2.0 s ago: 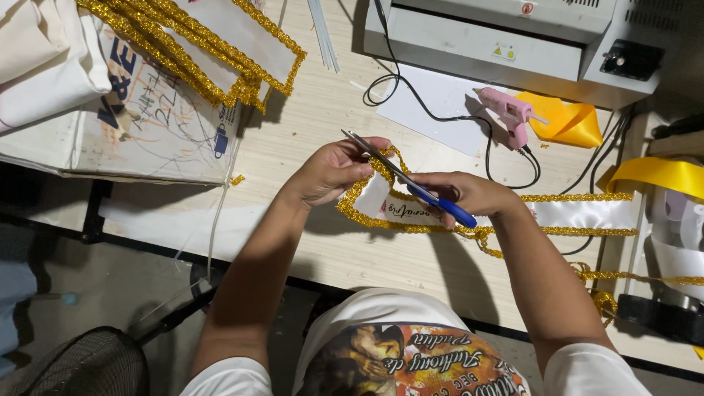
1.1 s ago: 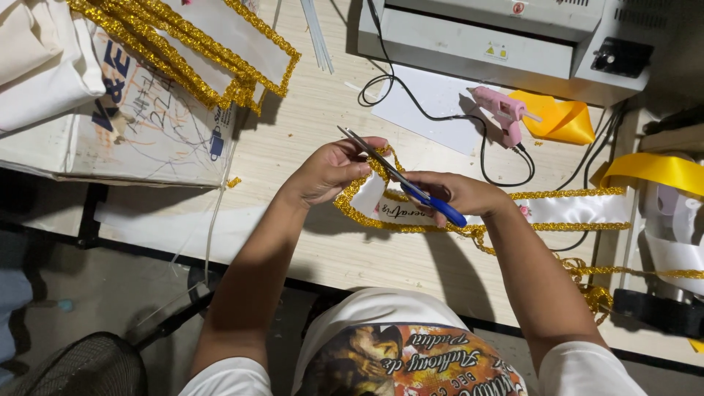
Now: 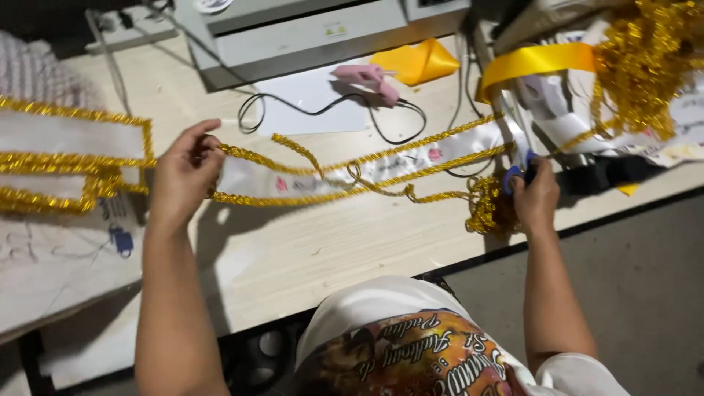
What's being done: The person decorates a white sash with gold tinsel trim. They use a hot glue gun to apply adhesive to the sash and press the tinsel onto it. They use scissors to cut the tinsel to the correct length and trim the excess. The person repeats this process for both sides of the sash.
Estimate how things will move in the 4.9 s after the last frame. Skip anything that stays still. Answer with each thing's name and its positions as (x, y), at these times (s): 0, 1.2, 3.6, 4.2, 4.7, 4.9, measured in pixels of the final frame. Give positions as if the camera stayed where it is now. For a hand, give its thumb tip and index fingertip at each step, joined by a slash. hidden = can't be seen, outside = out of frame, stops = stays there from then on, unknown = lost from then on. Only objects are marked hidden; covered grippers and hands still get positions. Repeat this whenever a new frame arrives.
white sash with gold edging and lettering: (357, 173) (341, 186) (407, 92) (385, 163) (358, 179) (390, 178)
blue-handled scissors: (519, 156) (484, 190) stops
gold tinsel trim strand: (409, 192) (409, 192) (409, 192) (409, 192) (409, 192) (361, 110)
left hand: (222, 153)/(218, 123) (262, 132)/(275, 131) (307, 137)/(311, 132) (298, 156)/(302, 152) (408, 162)/(403, 129) (379, 149)/(376, 113)
right hand: (515, 176)/(532, 157) (325, 130)/(328, 135) outside (569, 131)/(577, 124) (444, 123)/(439, 111) (427, 130)/(432, 110)

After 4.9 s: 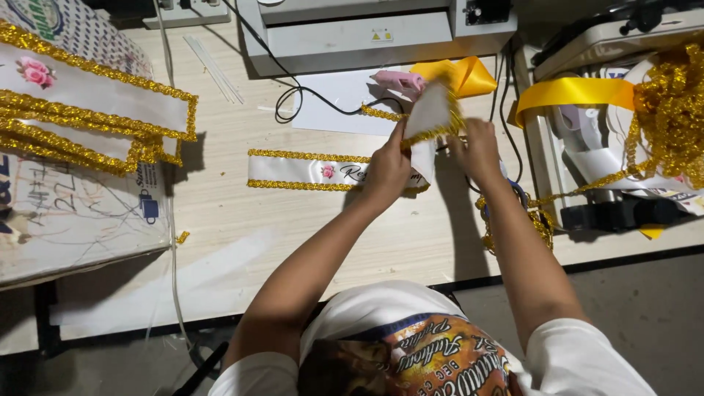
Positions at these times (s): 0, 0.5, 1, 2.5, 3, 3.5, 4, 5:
white sash with gold edging and lettering: (409, 176) (382, 162) (406, 165) stops
blue-handled scissors: (513, 187) (513, 187) (513, 187) (425, 179) (379, 163) (358, 154) (382, 175) (382, 175)
pink hot glue gun: (401, 84) (401, 84) (401, 84) (401, 84) (401, 84) (401, 84) (401, 84) (370, 82)
gold tinsel trim strand: (387, 114) (449, 210) (422, 191) (404, 213) (376, 214) (335, 211) (307, 168) (335, 189)
left hand: (401, 150)/(403, 115) (436, 130)/(432, 116) (404, 188)/(406, 204) (328, 223)/(325, 219) (331, 215)/(325, 212) (319, 203)/(316, 202) (293, 197)/(294, 191) (313, 217)/(309, 213)
right hand: (450, 138)/(457, 119) (453, 238)/(449, 240) (432, 192)/(430, 188) (440, 189)/(441, 163) (403, 177)/(401, 162) (359, 186)/(361, 168) (326, 146)/(331, 146) (381, 93)/(381, 75)

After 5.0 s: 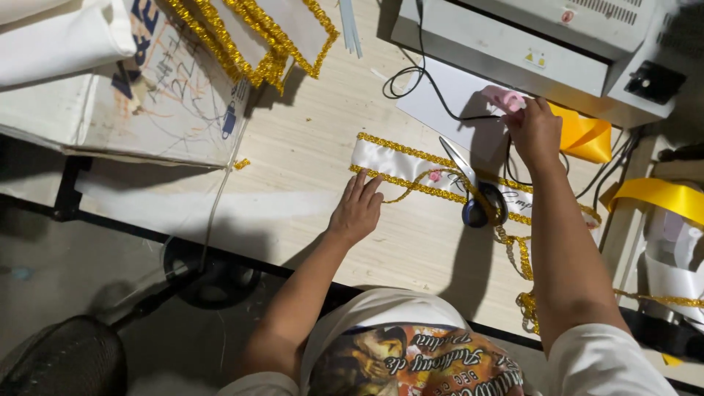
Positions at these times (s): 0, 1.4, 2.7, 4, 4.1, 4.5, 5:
pink hot glue gun: (508, 102) (373, 142) (387, 116) (539, 110) stops
gold tinsel trim strand: (484, 207) (484, 207) (484, 207) (484, 207) (484, 207) (426, 171) (437, 169)
left hand: (379, 201)/(377, 196) (380, 200)/(377, 192) (381, 200)/(379, 192) (381, 197)/(381, 191) (382, 196)/(382, 191) (382, 194)/(388, 188) (354, 160)/(355, 156)
right hand: (507, 116)/(520, 100) (378, 152)/(387, 146) (394, 125)/(401, 116) (528, 123)/(530, 120) (528, 124)/(531, 119) (466, 178)/(462, 171) (373, 144)/(372, 142)

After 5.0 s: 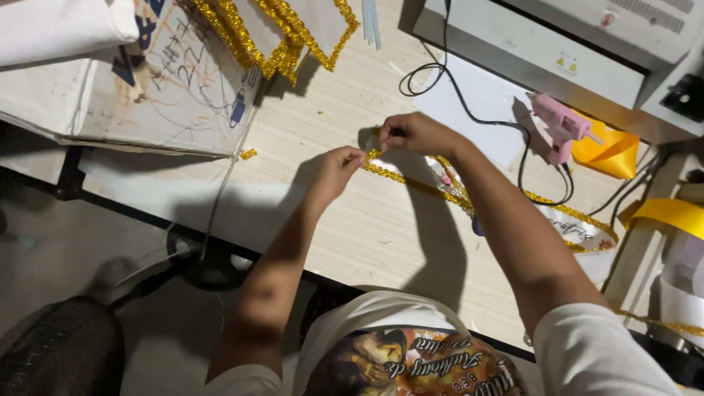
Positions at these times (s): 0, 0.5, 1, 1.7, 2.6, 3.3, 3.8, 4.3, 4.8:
gold tinsel trim strand: (449, 176) (426, 139) (425, 145) (425, 142) (377, 134) (437, 144) stops
left hand: (364, 160)/(365, 155) (364, 151)/(363, 152) (366, 156)/(354, 148) (360, 176)/(362, 169) (365, 173)/(366, 165) stops
right hand: (385, 146)/(384, 143) (376, 128)/(375, 121) (376, 132)/(374, 127) (379, 131)/(377, 127) (386, 123)/(386, 117) (389, 160)/(377, 131) (391, 161)/(377, 133) (379, 159)/(374, 155) (385, 145)/(378, 141)

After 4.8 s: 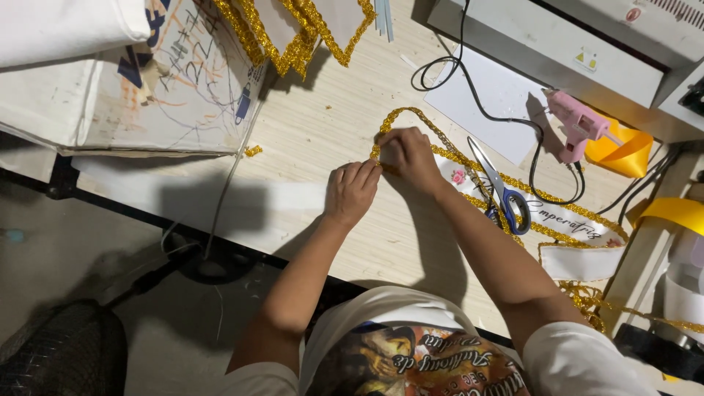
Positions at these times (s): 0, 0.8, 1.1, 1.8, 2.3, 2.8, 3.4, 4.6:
gold tinsel trim strand: (442, 139) (455, 152) (454, 150) (455, 149) (455, 149) (445, 138) stops
right hand: (391, 142)/(385, 139) (389, 126)/(394, 127) (391, 128)/(394, 128) (394, 120)/(394, 125) (392, 124)/(395, 126) (383, 134)/(388, 135) (382, 142)/(389, 142) (385, 165)/(382, 156)

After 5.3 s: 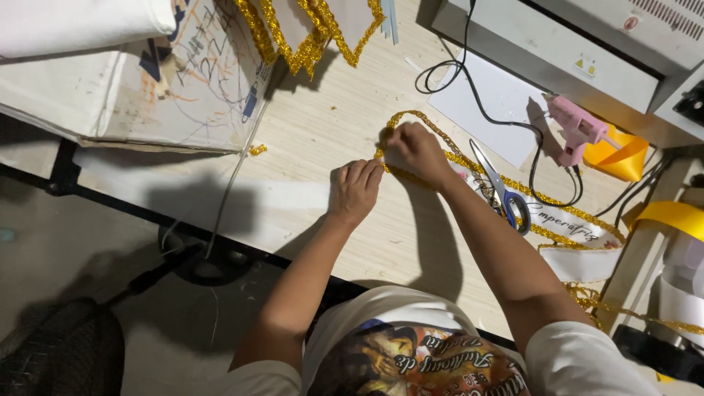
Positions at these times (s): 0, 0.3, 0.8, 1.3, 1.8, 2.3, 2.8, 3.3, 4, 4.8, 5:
white sash with gold edging and lettering: (540, 213) (540, 213) (540, 213) (540, 213) (540, 213) (548, 210) (555, 215) (562, 208) (548, 206) (538, 208) (537, 207)
blue-handled scissors: (499, 188) (499, 188) (499, 188) (499, 188) (499, 188) (499, 188) (499, 188) (509, 187) (506, 188) (562, 257) (553, 261)
gold tinsel trim strand: (444, 139) (455, 152) (468, 160) (428, 117) (453, 142) (453, 142) (453, 142) (452, 148) (458, 156) stops
left hand: (378, 175)/(379, 165) (379, 173)/(380, 164) (379, 173)/(381, 165) (381, 173)/(383, 164) (369, 156)/(365, 145) (394, 131)/(389, 118) (394, 131)/(384, 118) (387, 151)/(387, 141) (384, 152)/(390, 137) (379, 142)/(387, 128) (383, 144)/(389, 125)
right hand: (393, 142)/(395, 141) (402, 122)/(403, 125) (406, 113)/(408, 117) (438, 99)/(448, 97) (504, 159)/(496, 156) (500, 190)/(496, 184) (507, 205)/(512, 204) (528, 208)/(532, 205) (494, 215)/(512, 200) (584, 287)/(563, 258) (568, 297)/(546, 262)

